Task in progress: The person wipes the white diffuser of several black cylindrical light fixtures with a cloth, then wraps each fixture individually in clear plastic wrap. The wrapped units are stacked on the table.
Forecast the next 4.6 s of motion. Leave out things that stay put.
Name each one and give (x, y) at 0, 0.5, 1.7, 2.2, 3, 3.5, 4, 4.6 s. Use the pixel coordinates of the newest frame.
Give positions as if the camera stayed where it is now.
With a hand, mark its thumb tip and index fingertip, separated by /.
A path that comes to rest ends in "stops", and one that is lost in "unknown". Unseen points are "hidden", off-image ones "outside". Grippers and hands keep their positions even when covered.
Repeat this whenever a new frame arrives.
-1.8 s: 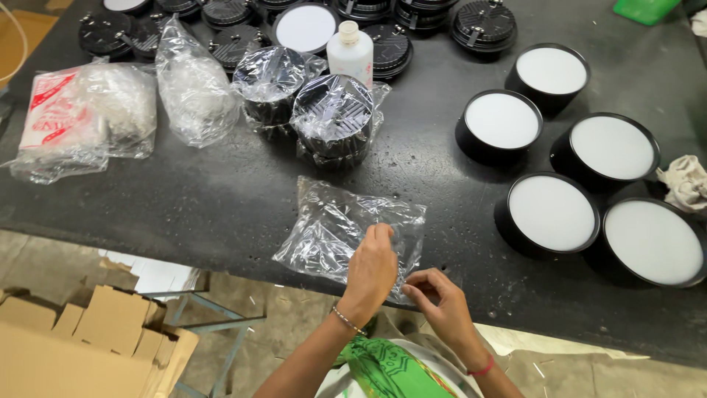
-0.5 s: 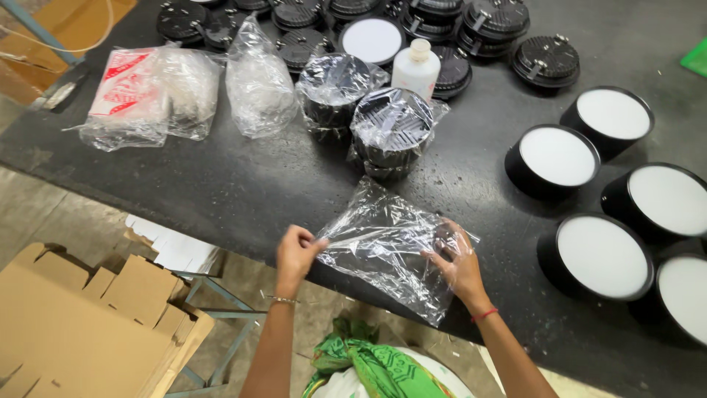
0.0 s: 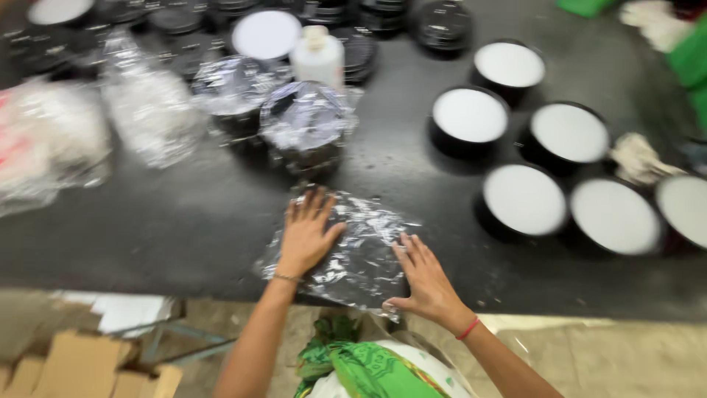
black cylindrical light fixture: (521, 203) (521, 203) (512, 273) (439, 291) (432, 271) (439, 261) (440, 259) (426, 251)
clear plastic bag: (342, 250) (337, 245) (337, 243) (341, 239) (341, 236) (360, 212) (362, 221) (353, 230)
left hand: (343, 225)/(331, 194) (409, 284)/(382, 233) (389, 256)/(386, 240) (403, 248)/(400, 243) (430, 254)/(427, 252) (430, 259)/(428, 256) (423, 269)/(417, 261) (401, 302)/(400, 299)
right hand: (390, 301)/(396, 244) (493, 283)/(523, 234) (558, 286)/(558, 266) (486, 280)/(468, 281) (472, 279)/(451, 276) (478, 277)/(458, 274) (482, 275)/(460, 276) (470, 257)/(450, 258)

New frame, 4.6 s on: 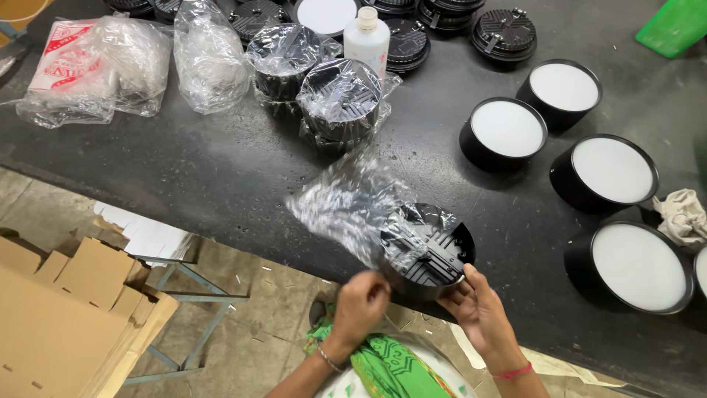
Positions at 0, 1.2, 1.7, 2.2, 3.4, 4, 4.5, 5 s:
black cylindrical light fixture: (426, 251) (372, 212) (354, 205) (357, 202) (294, 161) (302, 49) stops
clear plastic bag: (360, 212) (364, 210) (366, 223) (360, 207) (290, 164) (302, 46) stops
left hand: (389, 293)/(389, 290) (426, 251)/(421, 247) (356, 283)/(366, 223) (375, 233)/(376, 228) (271, 219)/(276, 200) (180, 166)/(156, 142) (221, 90)/(227, 78) (238, 82)/(240, 82)
right hand: (470, 269)/(449, 265) (411, 244)/(418, 230) (433, 264)/(474, 233) (429, 221)/(427, 216) (352, 205)/(342, 199) (308, 80)/(314, 48) (241, 91)/(245, 89) (252, 134)/(250, 117)

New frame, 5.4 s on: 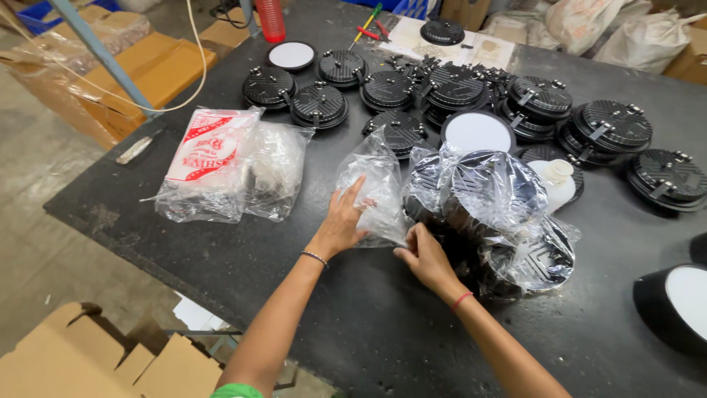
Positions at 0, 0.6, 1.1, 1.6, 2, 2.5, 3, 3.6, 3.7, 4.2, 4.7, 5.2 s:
clear plastic bag: (382, 221) (379, 222) (391, 243) (381, 231) (397, 248) (435, 307) (454, 371) outside outside outside outside outside
bundle of clear plastic bags: (369, 188) (377, 191) (382, 200) (375, 202) (362, 199) (354, 181) stops
left hand: (373, 230)/(378, 200) (353, 191)/(360, 186) (357, 198)/(365, 190) (374, 242)/(359, 197) (380, 262)/(365, 209) (356, 230)/(351, 210) (406, 303)/(400, 304) (474, 343)/(459, 325) (484, 352)/(467, 330) (525, 385)/(508, 362) (526, 395)/(505, 368) (566, 368)/(556, 329)
right hand: (395, 251)/(407, 238) (391, 263)/(396, 259) (411, 304)/(427, 302) (367, 265)/(374, 227) (388, 228)/(380, 223) (444, 296)/(434, 286) (489, 361)/(488, 358) outside outside outside (553, 397)/(565, 343) outside/(570, 385)

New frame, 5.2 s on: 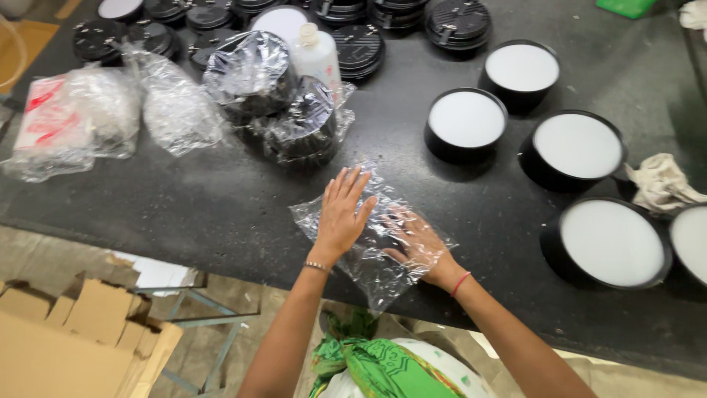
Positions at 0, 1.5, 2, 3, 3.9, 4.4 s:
black cylindrical light fixture: (465, 125) (493, 295) (461, 285) (435, 285) (423, 262) (414, 250)
clear plastic bag: (371, 238) (367, 207) (359, 235) (364, 222) (352, 223) (371, 204)
left hand: (370, 203)/(361, 176) (387, 242)/(404, 231) (395, 256)/(428, 227) (414, 293)/(461, 260) (406, 264)/(413, 230) (447, 241)/(449, 238)
right hand: (386, 254)/(385, 218) (491, 344)/(488, 328) (517, 304)/(492, 298) (486, 292)/(474, 283) (468, 262)/(457, 255) (450, 279)/(460, 253)

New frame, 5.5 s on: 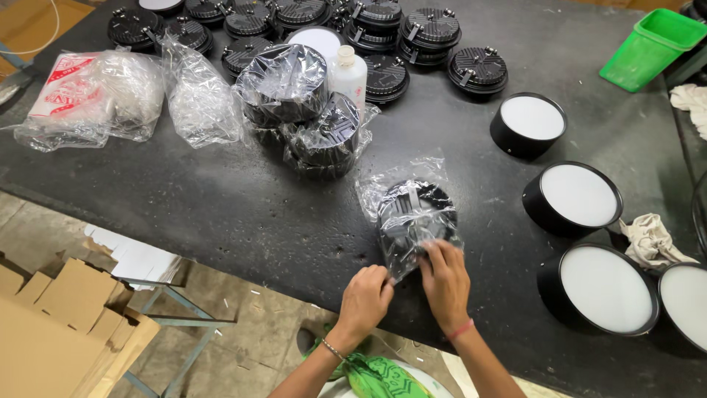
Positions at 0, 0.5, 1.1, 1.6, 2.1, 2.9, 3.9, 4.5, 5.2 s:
black cylindrical light fixture: (418, 221) (408, 199) (406, 194) (407, 192) (417, 139) (406, 137) stops
clear plastic bag: (410, 213) (412, 220) (404, 194) (406, 190) (416, 137) (407, 134) stops
clear plastic bag: hidden hidden hidden hidden hidden (214, 129) (294, 210) (411, 245) (390, 247)
bundle of clear plastic bags: (202, 99) (202, 99) (202, 99) (202, 99) (202, 99) (203, 99) (196, 119) stops
left hand: (391, 281)/(384, 283) (358, 270)/(354, 234) (400, 213)/(392, 200) (412, 225)/(401, 221) (310, 193)/(304, 171) (233, 145)/(233, 110) (310, 303)/(328, 292) (354, 211)/(352, 209) (393, 233)/(387, 205)
right hand: (420, 258)/(424, 243) (459, 270)/(469, 249) (422, 228)/(434, 207) (424, 228)/(418, 217) (427, 170)/(422, 159) (239, 173)/(244, 170) (313, 202)/(334, 174) (401, 247)/(421, 213) (428, 343)/(402, 328)

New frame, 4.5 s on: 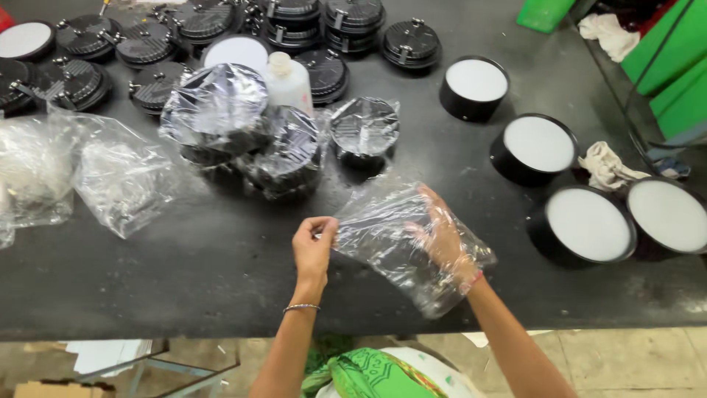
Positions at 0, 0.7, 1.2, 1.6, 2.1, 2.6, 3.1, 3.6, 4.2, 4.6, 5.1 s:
black cylindrical light fixture: (583, 227) (583, 227) (583, 227) (568, 298) (534, 296) (454, 286) (448, 278) (451, 276) (448, 254) (422, 243) (377, 253)
clear plastic bag: (409, 241) (388, 249) (393, 246) (393, 246) (392, 241) (387, 239) (392, 239) (395, 243) (407, 228) (404, 250) (355, 263)
left hand: (336, 222)/(332, 220) (380, 231)/(364, 204) (446, 288)/(417, 237) (442, 296)/(428, 250) (423, 266)/(426, 256) (429, 286)/(451, 243) (456, 299)/(479, 255) (472, 299)/(503, 256) (438, 303)/(425, 294) (465, 313)/(461, 307) (421, 322)/(416, 320)
right hand: (396, 244)/(407, 205) (449, 326)/(422, 322) (566, 292)/(595, 251) (562, 353)/(565, 331) (593, 313)/(597, 293) (504, 286)/(487, 289) (501, 282)/(487, 283) (506, 279)/(490, 279) (501, 264)/(482, 270) (474, 251)/(459, 252) (430, 265)/(420, 242)

